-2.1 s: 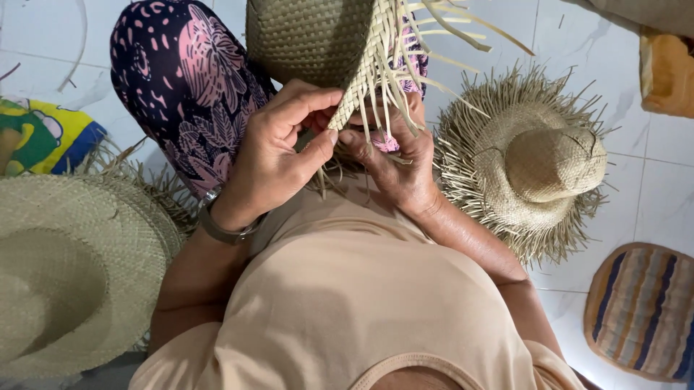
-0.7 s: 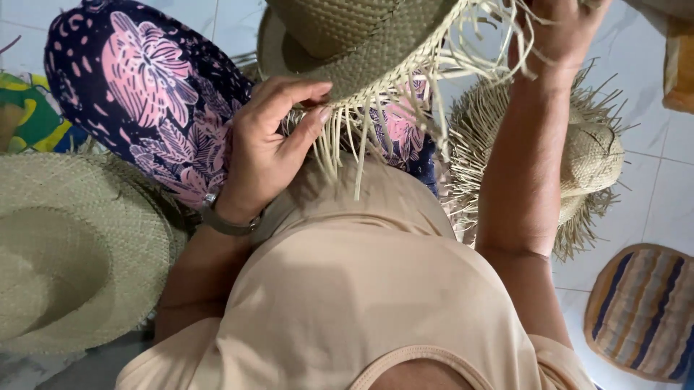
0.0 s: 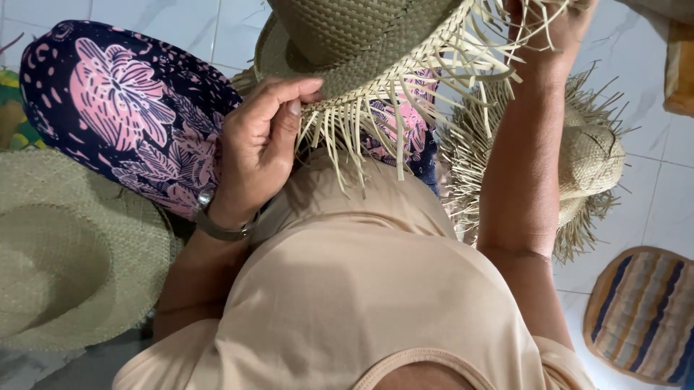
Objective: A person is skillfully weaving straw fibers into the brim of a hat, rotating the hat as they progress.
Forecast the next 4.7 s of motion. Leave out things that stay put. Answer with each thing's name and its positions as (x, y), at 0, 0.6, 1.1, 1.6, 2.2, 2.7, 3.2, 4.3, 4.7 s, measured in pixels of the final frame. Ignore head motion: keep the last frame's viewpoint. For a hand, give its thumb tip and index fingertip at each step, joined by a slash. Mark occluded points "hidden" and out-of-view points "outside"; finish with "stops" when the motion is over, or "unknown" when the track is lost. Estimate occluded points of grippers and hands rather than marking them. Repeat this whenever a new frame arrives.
partly woven straw hat with loose brim strands: (363, 38) (373, 39) (371, 41) (387, 52) (371, 54) (383, 40) (384, 22) (390, 16) (381, 11)
left hand: (300, 107)/(315, 83) (318, 130)/(329, 80) (320, 136)/(336, 102) (309, 137)/(323, 122) (294, 123)/(299, 107) (401, 103)/(405, 89) (389, 96)/(393, 85) (384, 134)/(393, 103) (391, 116)/(393, 103)
right hand: outside (512, 19)/(503, 12) (497, 32)/(490, 24) (502, 39)/(500, 32) (480, 78)/(482, 97) (442, 125)/(455, 128) (402, 139)/(403, 128) (408, 144)/(398, 131) (400, 146)/(396, 130)

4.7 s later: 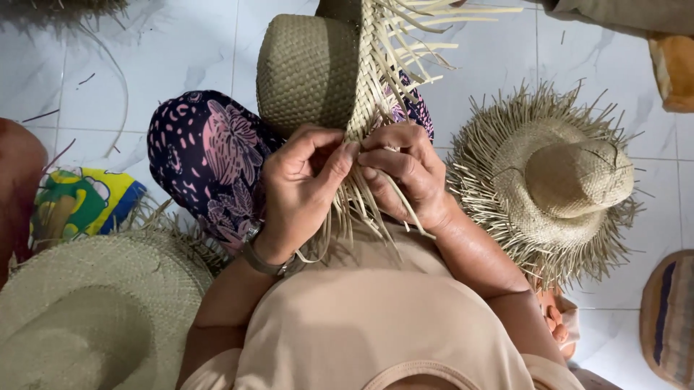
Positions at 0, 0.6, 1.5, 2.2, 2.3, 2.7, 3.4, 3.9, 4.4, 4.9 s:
partly woven straw hat with loose brim strands: (329, 74) (342, 73) (340, 75) (338, 75) (338, 75) (336, 77) (341, 77) (337, 72) (336, 72) (338, 80)
left hand: (354, 147)/(354, 137) (346, 140)/(351, 137) (339, 149)/(345, 148) (342, 147)/(345, 145) (343, 146)/(346, 145) (342, 146)/(345, 145) (347, 162)/(347, 147) (347, 163)/(347, 151) (345, 157)/(345, 155) (343, 157)/(345, 154)
right hand: (366, 170)/(360, 157) (364, 172)/(352, 164) (357, 185)/(365, 182) (364, 174)/(358, 171) (365, 174)/(357, 169) (362, 177)/(353, 171) (362, 180)/(373, 175) (361, 186)/(353, 174) (362, 187)/(354, 180) (360, 196)/(369, 199)

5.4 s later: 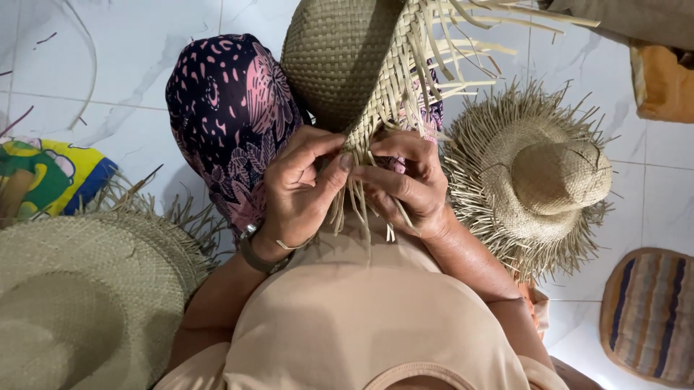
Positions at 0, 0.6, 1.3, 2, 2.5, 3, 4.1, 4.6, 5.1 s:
left hand: (351, 158)/(351, 140) (355, 158)/(351, 144) (354, 153)/(353, 146) (355, 160)/(359, 155) (348, 155)/(353, 154) (358, 145)/(360, 144) (351, 151)/(354, 148) stops
right hand: (365, 178)/(358, 170) (355, 180)/(355, 168) (369, 179)/(360, 171) (376, 176)/(369, 168) (370, 178)/(356, 170) (380, 165)/(368, 160) (370, 175)/(361, 166) stops

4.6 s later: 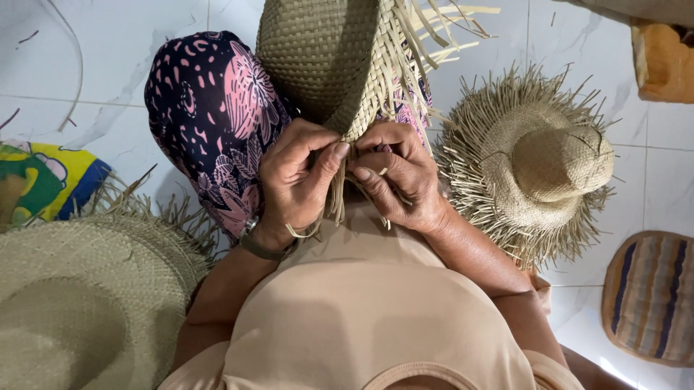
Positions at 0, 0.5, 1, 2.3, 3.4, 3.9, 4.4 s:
partly woven straw hat with loose brim strands: (332, 60) (331, 62) (328, 66) (352, 37) (344, 63) stops
left hand: (343, 144)/(343, 142) (341, 157)/(343, 145) (339, 150)/(342, 145) (362, 102)/(351, 117) (371, 138)/(350, 144) (333, 134)/(329, 145) (330, 145)/(330, 134)
right hand: (358, 169)/(353, 167) (359, 173)/(359, 167) (355, 167)/(347, 162) (339, 173)/(334, 168) (323, 196)/(321, 187) (322, 185)/(322, 181) (381, 126)/(391, 121)

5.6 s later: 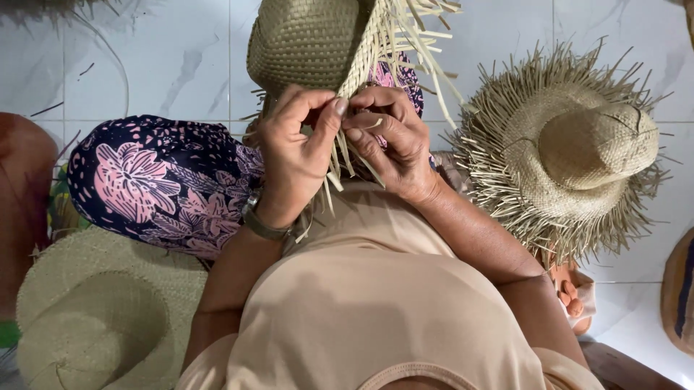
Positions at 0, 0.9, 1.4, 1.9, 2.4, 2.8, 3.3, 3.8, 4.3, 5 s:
left hand: (332, 100)/(338, 103) (332, 122)/(336, 112) (342, 128)/(344, 107) (333, 112)/(339, 107) (334, 130)/(335, 103) (338, 132)/(340, 102) (337, 131)/(336, 100) (341, 129)/(343, 107) (329, 116)/(331, 115) (332, 136)/(337, 113)
right hand: (350, 131)/(343, 123) (354, 138)/(361, 136) (356, 147)/(352, 136) (352, 142)/(348, 139) (350, 138)/(357, 140) (368, 137)/(353, 128) (352, 139)/(339, 127) (356, 137)/(350, 126) (347, 142)/(335, 136) (342, 141)/(348, 134)

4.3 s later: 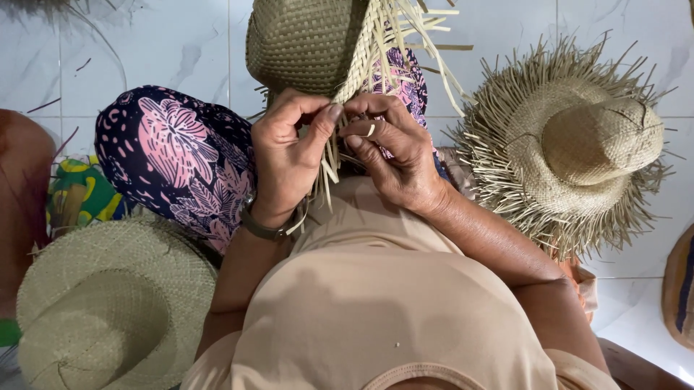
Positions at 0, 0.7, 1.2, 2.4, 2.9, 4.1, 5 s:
partly woven straw hat with loose brim strands: (317, 49) (317, 50) (318, 51) (314, 56) (315, 63) stops
left hand: (332, 110)/(334, 108) (335, 130)/(340, 107) (340, 135)/(344, 111) (331, 130)/(333, 122) (335, 131)/(335, 126) (306, 109)/(324, 78) (312, 118)/(323, 109)
right hand: (350, 136)/(338, 130) (345, 135)/(352, 128) (354, 141)/(344, 129) (349, 141)/(356, 137) (344, 153)/(337, 142) (366, 116)/(369, 110) (392, 48)/(394, 34)

